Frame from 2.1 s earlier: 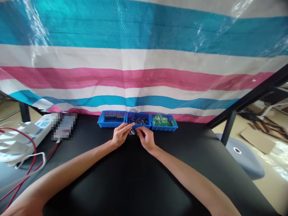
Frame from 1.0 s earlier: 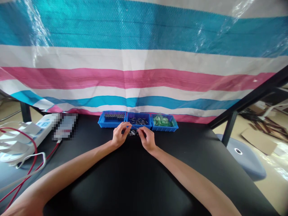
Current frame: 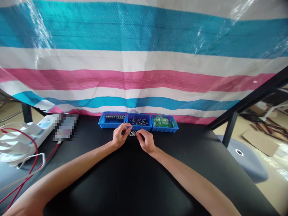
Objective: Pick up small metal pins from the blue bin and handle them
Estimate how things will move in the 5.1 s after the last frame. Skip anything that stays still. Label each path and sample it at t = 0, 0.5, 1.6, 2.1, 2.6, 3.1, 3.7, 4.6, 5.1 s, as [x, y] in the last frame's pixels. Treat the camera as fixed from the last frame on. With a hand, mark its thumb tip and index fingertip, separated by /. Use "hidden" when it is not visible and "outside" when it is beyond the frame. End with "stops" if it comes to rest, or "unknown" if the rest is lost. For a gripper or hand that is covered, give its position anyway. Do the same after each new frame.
left hand: [130, 129]/[131, 126] [130, 129]/[131, 126] [130, 130]/[130, 127] [130, 130]/[130, 127] [130, 130]/[130, 127] [132, 130]/[134, 125] [134, 130]/[134, 128] [132, 130]/[133, 131] [135, 132]/[135, 128]
right hand: [137, 134]/[135, 136] [137, 135]/[134, 137] [136, 133]/[135, 132] [135, 136]/[135, 134] [136, 135]/[136, 134] [138, 132]/[138, 130] [139, 132]/[137, 129] [138, 133]/[135, 131] [140, 131]/[137, 131]

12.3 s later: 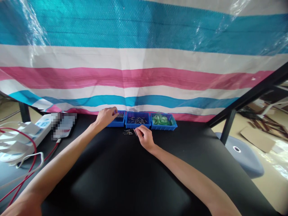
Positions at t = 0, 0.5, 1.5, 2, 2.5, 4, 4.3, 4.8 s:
left hand: [118, 115]/[117, 113] [126, 134]/[127, 133] [131, 129]/[131, 128] [133, 129]/[133, 129] [132, 128]/[131, 125] [131, 128]/[132, 126] stops

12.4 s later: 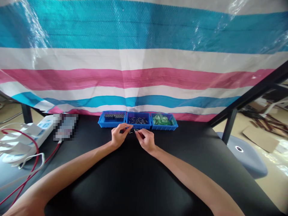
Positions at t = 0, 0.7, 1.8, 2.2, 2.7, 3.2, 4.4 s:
right hand: [137, 132]/[137, 136] [137, 132]/[136, 135] [138, 131]/[134, 127] [137, 131]/[134, 132] [137, 131]/[136, 134] [138, 130]/[137, 134] [136, 134]/[135, 136]

